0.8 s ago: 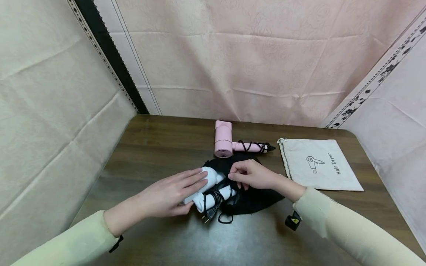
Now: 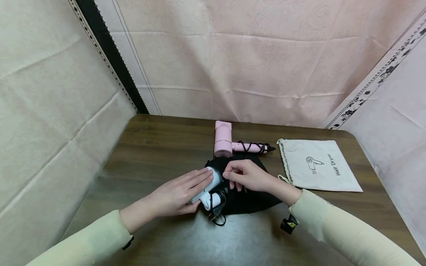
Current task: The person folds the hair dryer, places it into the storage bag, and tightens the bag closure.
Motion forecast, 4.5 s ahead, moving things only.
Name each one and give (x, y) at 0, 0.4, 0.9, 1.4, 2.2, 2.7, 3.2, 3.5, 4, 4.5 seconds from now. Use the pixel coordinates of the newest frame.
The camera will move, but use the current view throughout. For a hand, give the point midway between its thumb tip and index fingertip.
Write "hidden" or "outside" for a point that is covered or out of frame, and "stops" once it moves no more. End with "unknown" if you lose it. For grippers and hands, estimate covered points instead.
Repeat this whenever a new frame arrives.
white folding hair dryer: (210, 188) (212, 190) (210, 192) (204, 188) (204, 183) (205, 177) (208, 176) (207, 175) (209, 180) (205, 184)
black drawstring bag: (245, 191) (244, 191) (241, 186) (240, 185) (238, 184) (237, 182) (239, 181) (239, 180) (238, 182) (236, 183)
left hand: (204, 189) (206, 190) (206, 190) (197, 188) (196, 183) (200, 176) (205, 175) (204, 172) (207, 177) (204, 178)
right hand: (224, 177) (223, 177) (222, 188) (220, 187) (219, 182) (219, 183) (220, 177) (221, 181) (218, 179) (216, 186)

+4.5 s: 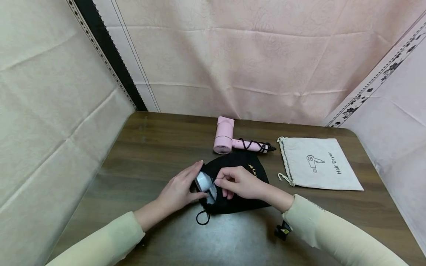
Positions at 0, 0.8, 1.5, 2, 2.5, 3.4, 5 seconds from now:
white folding hair dryer: (205, 183) (202, 182) (202, 182) (202, 182) (204, 189) (216, 201) (216, 199)
left hand: (204, 177) (199, 168) (199, 168) (199, 168) (196, 176) unknown
right hand: (216, 186) (218, 190) (217, 211) (209, 212) (226, 210) (235, 239) (236, 220)

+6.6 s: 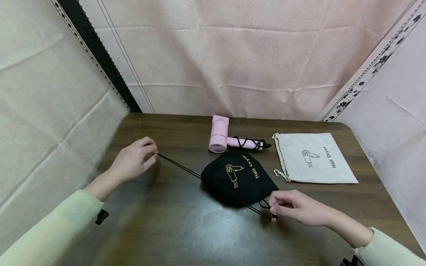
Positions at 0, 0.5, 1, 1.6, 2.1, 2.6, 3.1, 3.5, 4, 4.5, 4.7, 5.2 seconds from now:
black drawstring bag: (236, 178) (236, 179) (235, 179) (237, 180) (237, 180) (236, 182) (228, 184) (228, 184) (227, 185) (227, 186) (226, 187) (210, 183)
right hand: (272, 210) (271, 202) (269, 193) (274, 187) (272, 188) (272, 189) (271, 190) (271, 190) (270, 190) stops

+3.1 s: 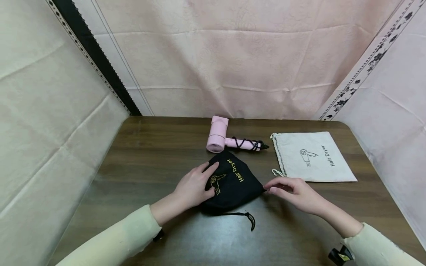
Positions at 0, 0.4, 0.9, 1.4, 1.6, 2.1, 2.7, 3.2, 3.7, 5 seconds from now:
black drawstring bag: (226, 183) (225, 184) (224, 185) (224, 185) (223, 186) (207, 183) (179, 156) (170, 147) (168, 143) (165, 141)
left hand: (214, 175) (213, 178) (212, 179) (211, 180) (209, 179) (191, 178) (162, 157) (154, 145) (155, 141) (189, 140)
right hand: (267, 188) (268, 189) (266, 189) (267, 189) (266, 188) (264, 188) (261, 185) (261, 179) (262, 177) (276, 158)

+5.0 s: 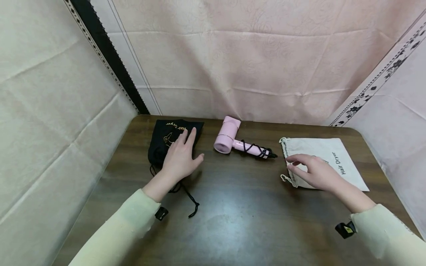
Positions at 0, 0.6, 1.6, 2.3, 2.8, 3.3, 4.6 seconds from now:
pink folding hair dryer: (232, 140) (232, 140) (235, 140) (233, 145) (232, 152) (233, 154) (235, 158)
left hand: (197, 141) (214, 144) (227, 134) (229, 143) (230, 154) (218, 156) (231, 163)
right hand: (286, 164) (282, 161) (274, 172) (271, 171) (274, 171) (274, 168) (262, 156)

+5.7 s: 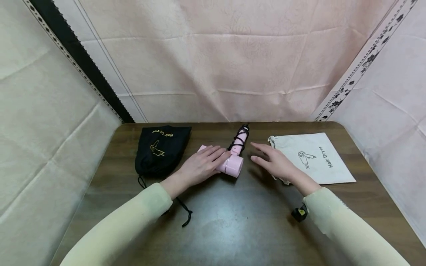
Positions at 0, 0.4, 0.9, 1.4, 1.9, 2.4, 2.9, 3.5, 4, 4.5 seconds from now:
pink folding hair dryer: (227, 159) (229, 160) (235, 162) (235, 163) (234, 163) (234, 161) (229, 159) (229, 158) (227, 157) (225, 157)
right hand: (250, 150) (250, 138) (251, 131) (251, 129) (252, 129) (250, 124) (245, 120) (239, 122) (235, 122) (232, 122)

